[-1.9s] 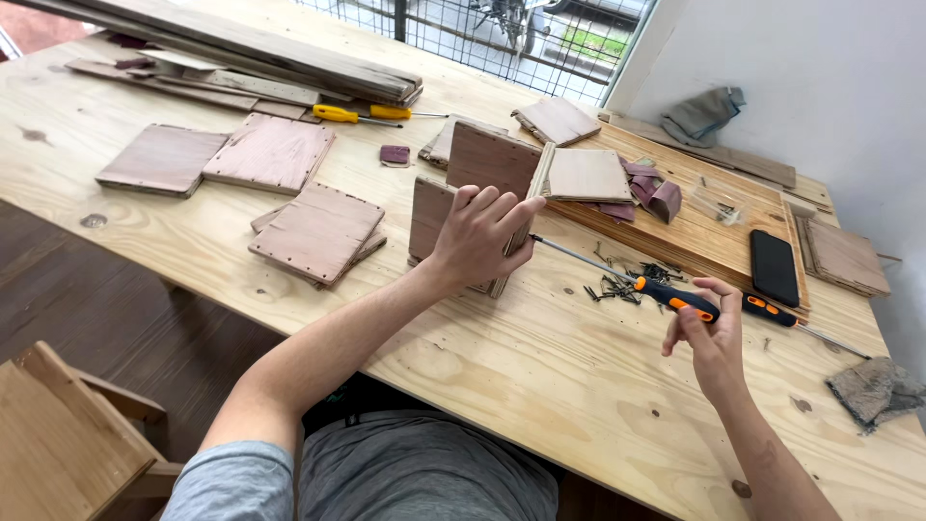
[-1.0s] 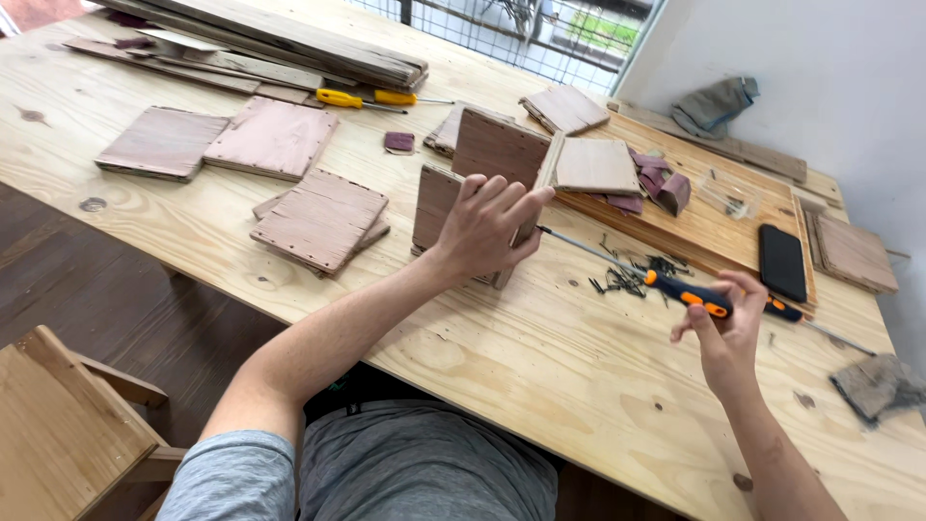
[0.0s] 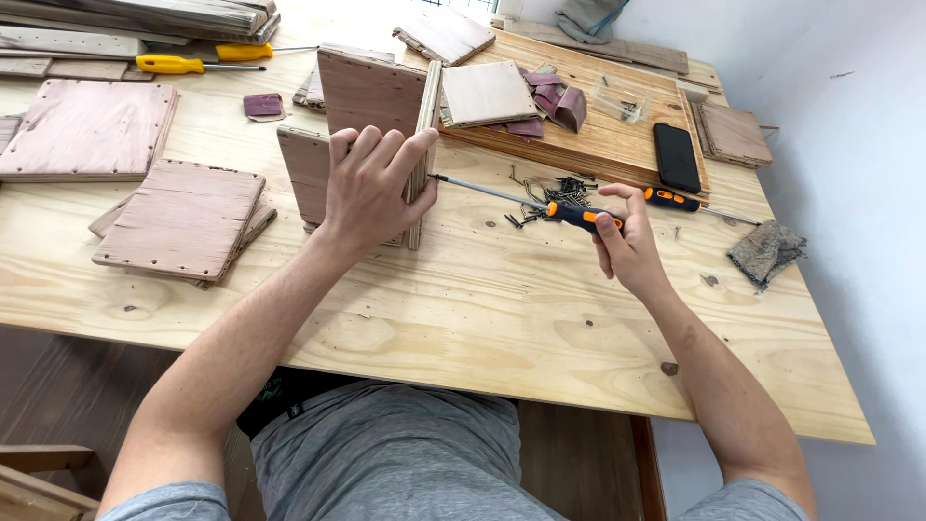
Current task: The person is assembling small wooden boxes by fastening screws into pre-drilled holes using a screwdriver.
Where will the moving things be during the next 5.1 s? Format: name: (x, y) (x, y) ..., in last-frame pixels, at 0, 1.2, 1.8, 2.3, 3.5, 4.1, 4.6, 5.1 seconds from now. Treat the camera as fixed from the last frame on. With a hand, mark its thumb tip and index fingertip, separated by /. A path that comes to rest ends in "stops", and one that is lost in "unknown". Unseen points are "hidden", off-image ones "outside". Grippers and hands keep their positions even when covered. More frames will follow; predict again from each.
black and orange screwdriver: (551, 208) (557, 204) (559, 206) (562, 204) (559, 205) (523, 257) (514, 273) (517, 274)
left hand: (427, 177)/(435, 133) (426, 172)/(434, 133) (425, 170)/(432, 133) (425, 169)/(426, 126) (423, 177)/(421, 167) (417, 161)/(412, 174) (426, 170)/(429, 187) (508, 214)/(522, 219)
right hand: (606, 215)/(607, 194) (593, 225)/(625, 184) (607, 220)/(630, 184) (616, 217)/(619, 191) (596, 231)/(648, 182) (558, 255)/(548, 245) (541, 286)/(532, 268) (536, 291)/(530, 265)

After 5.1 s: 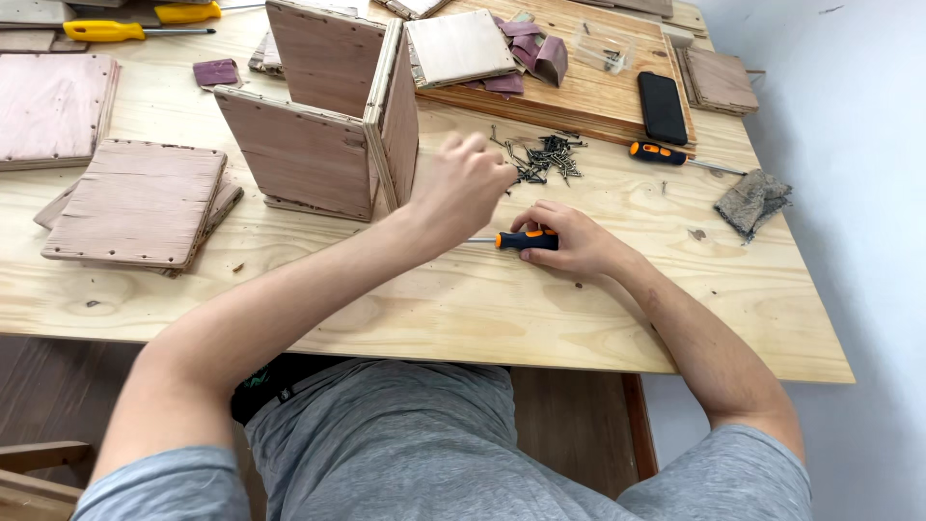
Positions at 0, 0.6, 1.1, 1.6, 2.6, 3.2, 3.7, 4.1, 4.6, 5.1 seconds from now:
black and orange screwdriver: (501, 240) (501, 242) (482, 233) (494, 237) (495, 228) (517, 216) (528, 200) (517, 201) stops
plywood panel with dark painted edges: (404, 123) (404, 138) (147, 186) (49, 220) (115, 192) stops
L-shaped plywood box assembly: (333, 58) (333, 58) (333, 58) (333, 58) (375, 59) (394, 87) (350, 77) stops
plain plywood side panel: (301, 155) (301, 155) (301, 155) (301, 155) (327, 134) (329, 151) (268, 154) stops
left hand: (488, 178)/(502, 182) (407, 98)/(383, 52) (257, 161)/(297, 132) outside (304, 53)/(269, 56) (291, 70)/(281, 85) (371, 142)/(334, 99) (411, 175)/(374, 146) (411, 163)/(378, 146) (413, 159)/(378, 144)
right hand: (521, 257)/(514, 230) (527, 257)/(518, 237) (510, 246)/(496, 226) (521, 252)/(508, 231) (523, 235)/(515, 216) (548, 209)/(539, 205) (561, 194)/(550, 192) (549, 199)/(541, 193) (555, 197)/(547, 192) (550, 198)/(548, 184)

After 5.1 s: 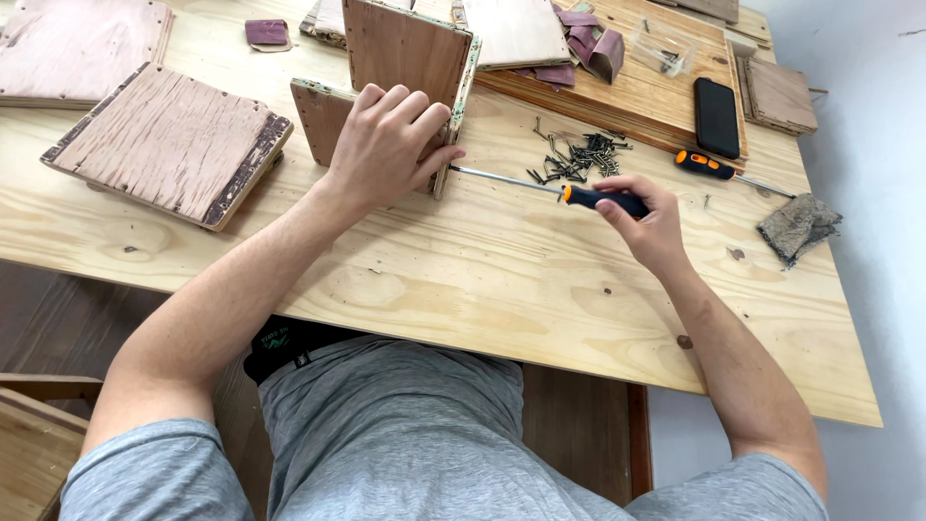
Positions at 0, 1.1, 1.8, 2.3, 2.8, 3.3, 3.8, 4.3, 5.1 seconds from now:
black and orange screwdriver: (566, 194) (567, 187) (575, 183) (573, 183) (574, 191) (567, 195) (557, 243) (553, 252) (557, 226)
left hand: (467, 145)/(435, 126) (462, 147)/(440, 119) (461, 148)/(441, 116) (460, 147)/(440, 116) (460, 150)/(442, 116) (451, 169)/(450, 146) (483, 191)/(484, 192) (561, 169)/(571, 167) (541, 150)/(547, 140)
right hand: (598, 201)/(598, 187) (615, 192)/(616, 161) (625, 198)/(639, 161) (649, 167)/(625, 156) (605, 196)/(622, 167) (607, 197)/(613, 167) (587, 256)/(579, 227) (575, 272)/(566, 246) (575, 240)/(569, 212)

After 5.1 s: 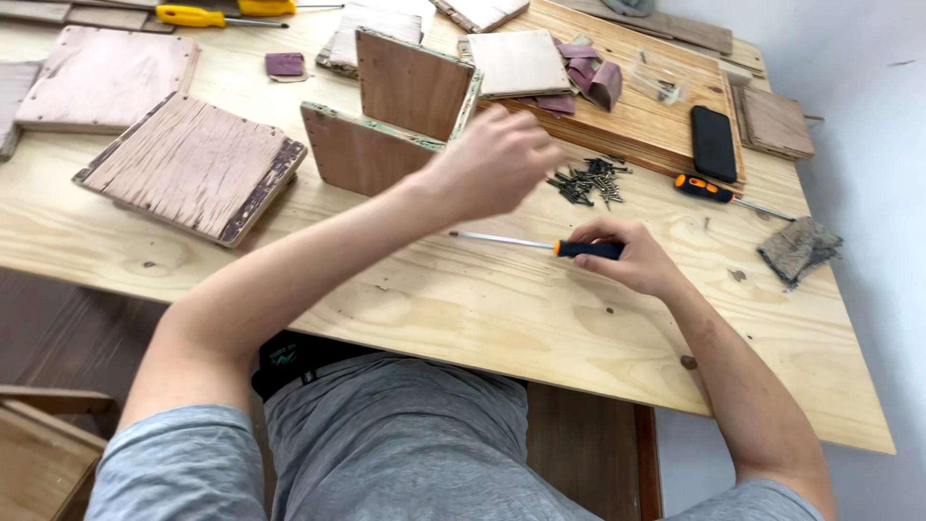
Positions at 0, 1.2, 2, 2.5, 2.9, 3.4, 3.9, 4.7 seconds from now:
black and orange screwdriver: (558, 247) (580, 221) (576, 222) (577, 224) (577, 210) stops
left hand: (541, 174)/(547, 165) (476, 182)/(471, 151) (480, 181)/(477, 150) (479, 181)/(479, 140) (472, 175)/(474, 134) (465, 164)/(471, 133) (463, 164)/(469, 131) (460, 173)/(469, 129)
right hand: (576, 261)/(570, 234) (594, 233)/(597, 208) (597, 231)/(590, 218) (601, 230)/(590, 221) (641, 208)/(622, 191) (642, 215)/(652, 194) (633, 232)/(647, 205) (608, 236)/(618, 204)

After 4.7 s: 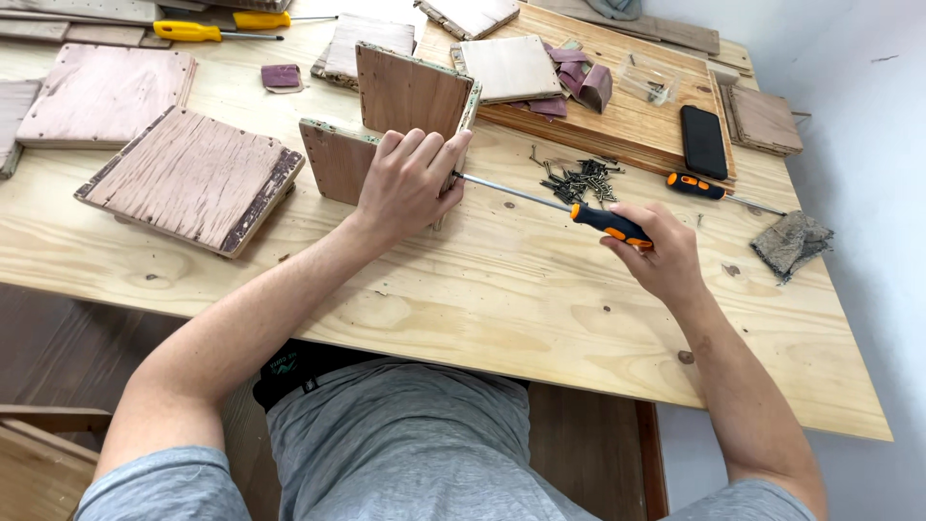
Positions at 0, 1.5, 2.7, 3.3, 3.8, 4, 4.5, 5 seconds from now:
right hand: (605, 235)/(614, 203) (616, 231)/(624, 206) (619, 223)/(641, 194) (628, 218)/(638, 190) (635, 207)/(617, 205) (630, 214)/(625, 199) (637, 206)/(614, 204) (624, 221)/(647, 176)

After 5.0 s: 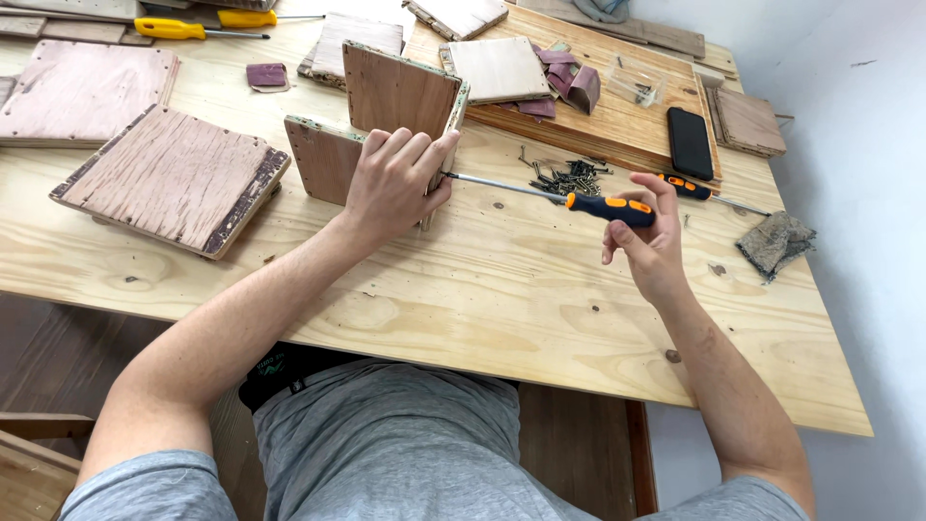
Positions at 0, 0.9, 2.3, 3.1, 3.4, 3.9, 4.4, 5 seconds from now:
black and orange screwdriver: (570, 201) (571, 203) (563, 211) (535, 252) (533, 247) (529, 214) (529, 214) (542, 242)
plain plywood side panel: (327, 162) (327, 162) (327, 162) (327, 162) (327, 162) (327, 162) (368, 177) (218, 126)
small dark screw: (449, 175) (450, 173) (456, 176) (456, 174) (463, 182) (464, 188) hidden hidden
left hand: (446, 176)/(455, 134) (444, 176)/(455, 133) (444, 177)/(454, 134) (450, 170)/(442, 174) (458, 177)/(450, 179) (455, 186)/(445, 186) (409, 178)/(393, 143) (215, 50)/(193, 32)
right hand: (613, 221)/(635, 175) (625, 212)/(626, 179) (600, 223)/(594, 205) (566, 270)/(565, 249) (536, 256)/(539, 232) (464, 195)/(467, 203) (554, 197)/(556, 181) (578, 249)/(583, 232)

